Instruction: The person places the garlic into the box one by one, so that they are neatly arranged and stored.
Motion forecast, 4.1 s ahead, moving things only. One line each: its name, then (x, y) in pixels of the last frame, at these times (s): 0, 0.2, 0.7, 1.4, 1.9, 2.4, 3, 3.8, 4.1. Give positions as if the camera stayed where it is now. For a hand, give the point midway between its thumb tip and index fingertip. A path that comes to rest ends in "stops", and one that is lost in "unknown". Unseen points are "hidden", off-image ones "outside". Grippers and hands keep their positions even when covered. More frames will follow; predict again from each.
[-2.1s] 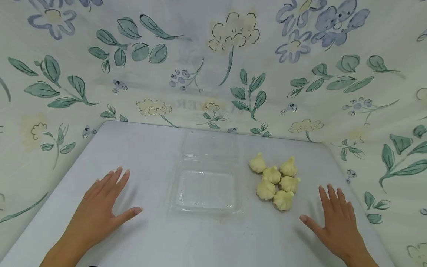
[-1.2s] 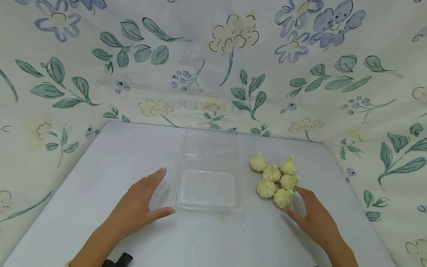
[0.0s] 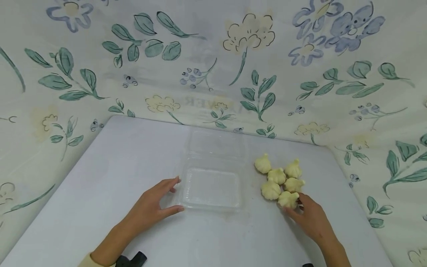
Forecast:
garlic bulb: (288, 200) (288, 200) (286, 196) (261, 183) (231, 171) (209, 171) (199, 174) (196, 173) (197, 172)
right hand: (283, 203) (285, 202) (282, 201) (257, 187) (228, 175) (206, 173) (196, 174) stops

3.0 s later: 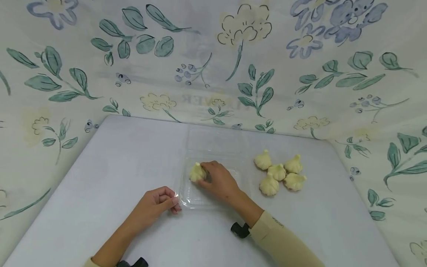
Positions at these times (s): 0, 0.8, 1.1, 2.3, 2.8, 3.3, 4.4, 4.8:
right hand: (194, 173) (196, 174) (197, 174) (227, 168) (248, 172) (268, 178) (267, 184) (268, 185)

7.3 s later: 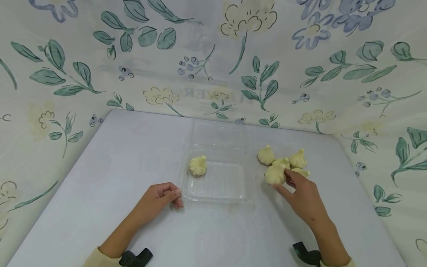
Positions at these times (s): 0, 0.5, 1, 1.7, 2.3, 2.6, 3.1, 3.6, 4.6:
garlic bulb: (275, 175) (255, 170) (230, 177) (208, 184) (200, 186) stops
right hand: (276, 179) (254, 175) (230, 179) (208, 185) (199, 186) stops

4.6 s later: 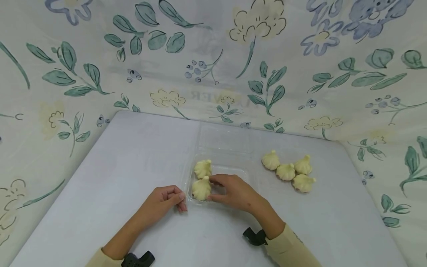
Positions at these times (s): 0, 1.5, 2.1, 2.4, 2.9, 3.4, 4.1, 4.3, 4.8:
right hand: (203, 189) (241, 186) (269, 182) (285, 179) (303, 176) (301, 181) stops

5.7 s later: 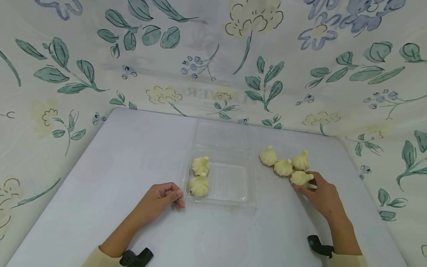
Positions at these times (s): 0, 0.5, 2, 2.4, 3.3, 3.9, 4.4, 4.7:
garlic bulb: (300, 178) (300, 179) (284, 171) (272, 170) (231, 170) (221, 169) stops
right hand: (296, 181) (296, 181) (281, 174) (269, 173) (228, 173) (218, 171) stops

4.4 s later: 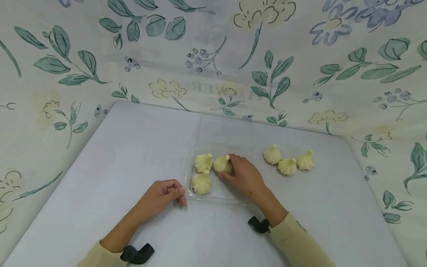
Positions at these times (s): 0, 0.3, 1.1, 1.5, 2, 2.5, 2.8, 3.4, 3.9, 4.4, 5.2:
right hand: (219, 167) (219, 166) (219, 165) (219, 165) (221, 162) (228, 161) (236, 160) (265, 156) (284, 155) (281, 165) (280, 167)

